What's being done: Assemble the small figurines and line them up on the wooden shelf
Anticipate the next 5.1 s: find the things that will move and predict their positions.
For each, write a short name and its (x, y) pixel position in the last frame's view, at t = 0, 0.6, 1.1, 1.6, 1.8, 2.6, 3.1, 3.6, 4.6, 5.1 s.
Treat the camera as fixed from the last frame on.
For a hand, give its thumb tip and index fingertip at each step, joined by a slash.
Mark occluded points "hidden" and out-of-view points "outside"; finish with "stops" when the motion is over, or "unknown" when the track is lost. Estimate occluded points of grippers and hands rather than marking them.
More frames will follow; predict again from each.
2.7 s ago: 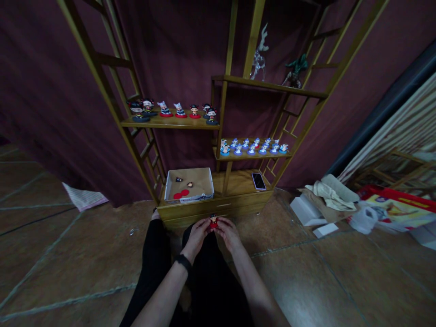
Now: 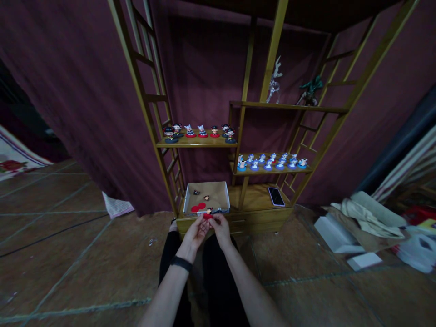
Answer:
right hand: (211, 219)/(211, 218) (214, 217)/(213, 214) (213, 218)/(213, 213) (212, 218)/(212, 213) (212, 218)/(214, 212) (213, 218)/(213, 212) (211, 217)/(211, 210) stops

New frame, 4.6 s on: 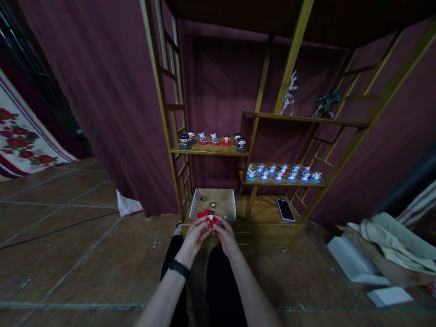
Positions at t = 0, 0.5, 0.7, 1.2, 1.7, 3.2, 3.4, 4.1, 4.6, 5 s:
right hand: (215, 225)/(215, 217) (215, 226)/(214, 218) (215, 226)/(214, 218) (212, 227)/(211, 223) stops

